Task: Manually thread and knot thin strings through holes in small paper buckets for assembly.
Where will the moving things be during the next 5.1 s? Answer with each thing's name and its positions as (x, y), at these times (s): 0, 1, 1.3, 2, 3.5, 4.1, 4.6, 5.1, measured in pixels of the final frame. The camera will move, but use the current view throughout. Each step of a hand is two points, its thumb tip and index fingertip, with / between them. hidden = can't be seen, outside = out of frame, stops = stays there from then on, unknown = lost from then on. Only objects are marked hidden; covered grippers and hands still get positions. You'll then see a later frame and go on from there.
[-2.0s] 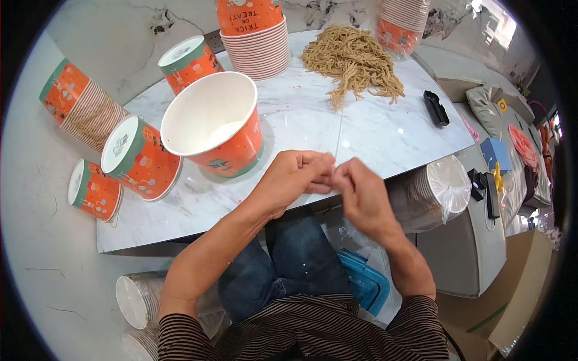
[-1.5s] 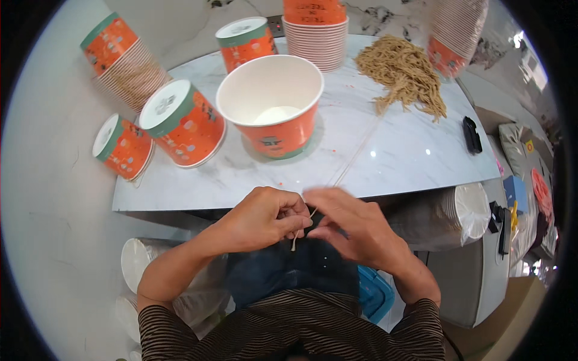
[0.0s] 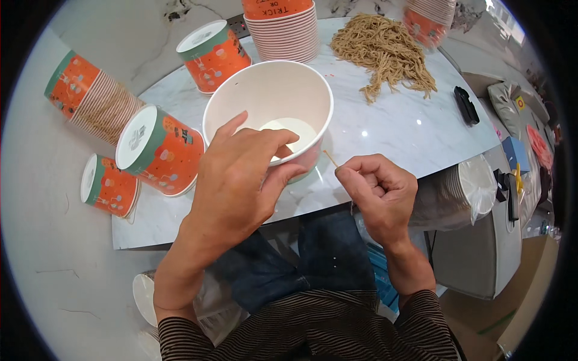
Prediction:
orange paper bucket with white inside: (270, 119) (271, 118) (275, 115) (276, 112) (270, 110) (284, 122) (232, 104) (207, 123)
thin tan string: (332, 162) (321, 161) (320, 161) (321, 162) (317, 150) (320, 150) (327, 171) (334, 149)
left hand: (290, 170)/(289, 139) (293, 169)/(290, 130) (294, 158)/(290, 121) (284, 145)/(292, 124) (294, 148)/(315, 129) (298, 134)/(298, 135) (297, 123)/(294, 122) (303, 146)/(297, 151)
right hand: (338, 173)/(341, 168) (325, 166)/(329, 160) (325, 167)/(327, 163) (328, 168)/(324, 157) (327, 157)/(325, 155) (327, 159)/(325, 155) (323, 167)/(325, 165) (324, 114)/(323, 115)

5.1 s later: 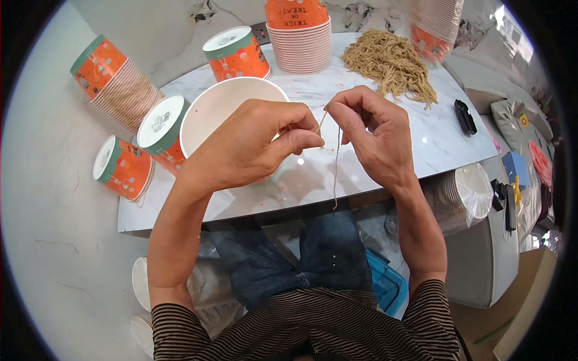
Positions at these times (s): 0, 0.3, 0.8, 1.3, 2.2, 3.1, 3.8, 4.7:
orange paper bucket with white inside: (230, 113) (229, 130) (219, 131) (220, 133) (232, 146) (225, 152) (208, 137) (210, 150)
thin tan string: (339, 140) (328, 135) (315, 154) (315, 156) (305, 165) (290, 177) (278, 160) (278, 163)
left hand: (313, 135)/(307, 140) (300, 125)/(295, 135) (294, 126)/(290, 130) (288, 130)/(286, 127) (266, 154)/(278, 145) (257, 147)/(257, 136) (247, 153)/(248, 143) (254, 154)/(247, 161)
right hand: (332, 111)/(331, 112) (322, 144)/(321, 131) (308, 146)/(307, 142) (301, 143)/(303, 135) (304, 147)/(295, 148) (268, 159)/(272, 156) (274, 162)/(275, 153) (278, 167)/(271, 159)

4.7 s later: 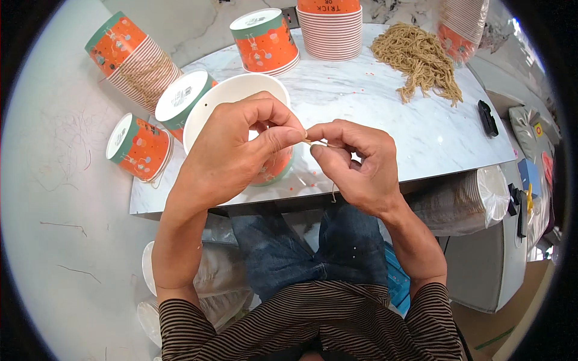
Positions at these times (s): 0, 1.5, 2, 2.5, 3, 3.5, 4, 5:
orange paper bucket with white inside: (246, 126) (259, 128) (262, 112) (257, 107) (265, 112) (294, 101) (286, 90) (287, 116)
thin tan string: (319, 144) (337, 141) (341, 145) (348, 128) (332, 166) (379, 112) (295, 36) (343, 71)
left hand: (294, 134)/(285, 141) (281, 127)/(289, 113) (305, 154)/(306, 142) (282, 135)/(286, 117) (277, 133)/(282, 110) (255, 116)/(270, 107) (334, 104)/(338, 68) (327, 67)/(328, 69)
right hand: (318, 149)/(310, 141) (350, 133)/(349, 136) (353, 146)/(353, 142) (376, 131)/(378, 135) (350, 162)/(353, 162) (495, 137)/(495, 113) outside (355, 52)/(348, 58)

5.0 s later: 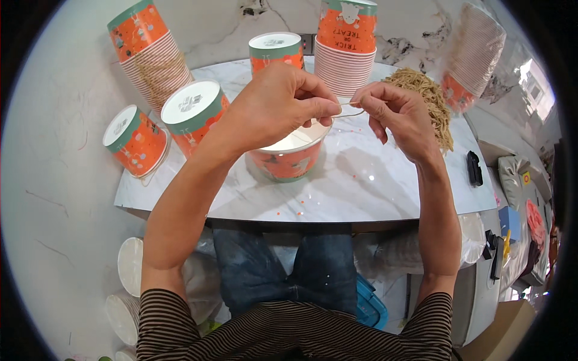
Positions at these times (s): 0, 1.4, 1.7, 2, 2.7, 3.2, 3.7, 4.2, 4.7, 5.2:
orange paper bucket with white inside: (289, 146) (281, 133) (276, 136) (268, 139) (267, 140) (267, 139) (260, 142) (250, 152) (245, 146) (248, 149)
thin tan string: (348, 114) (287, 134) (305, 132) (296, 133) (302, 133) (304, 139) (303, 143) (295, 142) (301, 141) (292, 135)
left hand: (335, 108)/(335, 109) (259, 151)/(263, 136) (259, 163)/(270, 141) (276, 173)/(283, 144) (280, 175)/(287, 140) (273, 163)/(290, 144) (277, 163)/(286, 160) (279, 142)/(282, 144) (285, 155)/(281, 157) (283, 157)/(279, 163)
right hand: (363, 98)/(355, 101) (312, 155)/(308, 156) (315, 169)/(313, 160) (311, 180)/(308, 171) (305, 178)/(306, 173) (301, 177)/(303, 171) (301, 176)/(301, 171) (292, 175)/(288, 164) (316, 162)/(312, 154) (298, 171)/(294, 160)

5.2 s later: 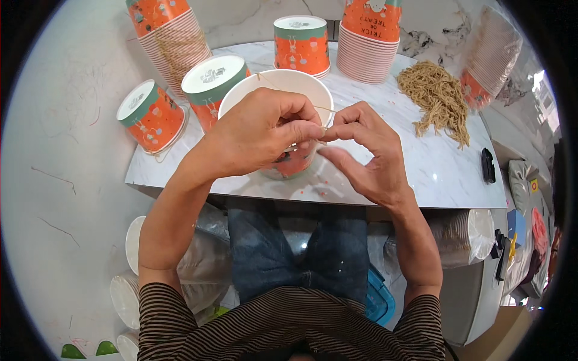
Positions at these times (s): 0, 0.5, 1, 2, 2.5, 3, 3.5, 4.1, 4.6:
orange paper bucket with white inside: (280, 122) (281, 123) (277, 108) (285, 118) (287, 124) (285, 123) (292, 120) (297, 121) (300, 127)
thin tan string: (325, 111) (324, 112) (307, 104) (304, 112) (313, 123) (311, 121) (314, 120) (322, 124) (334, 123)
left hand: (316, 132)/(310, 139) (314, 133)/(311, 135) (307, 157)/(321, 130) (286, 146)/(296, 147) (293, 139)/(289, 133) (296, 145)/(293, 144) (318, 145)/(307, 149) (320, 135)/(315, 134) (313, 132)/(315, 123)
right hand: (328, 148)/(326, 136) (325, 147)/(326, 138) (324, 157)/(324, 150) (310, 154)/(306, 147) (316, 158)/(312, 149) (320, 156)/(319, 143) (327, 162)/(323, 154) (323, 151)/(320, 148) (336, 149)/(331, 150)

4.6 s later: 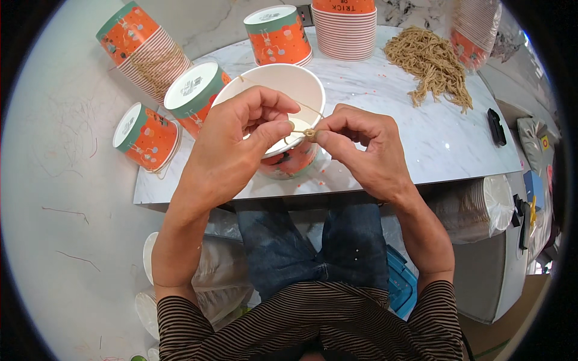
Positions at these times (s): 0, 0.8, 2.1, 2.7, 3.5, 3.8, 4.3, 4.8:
orange paper bucket with white inside: (276, 121) (273, 119) (302, 119) (304, 129) (128, 81) (141, 121) (153, 131) (152, 130)
thin tan string: (312, 110) (324, 104) (370, 114) (341, 137) (112, 72) (155, 128) (167, 141) (179, 151)
left hand: (290, 124)/(292, 113) (280, 129)/(286, 120) (300, 162)/(309, 146) (277, 140)/(278, 114) (98, 153)/(99, 146) (120, 162)/(118, 159) (140, 163)/(136, 158) (147, 171)/(137, 161)
right hand: (319, 137)/(315, 138) (335, 138)/(333, 136) (369, 168)/(366, 161) (361, 168)/(361, 142) (136, 31)/(144, 36) (130, 90)/(136, 90) (144, 107)/(148, 111) (157, 103)/(165, 84)

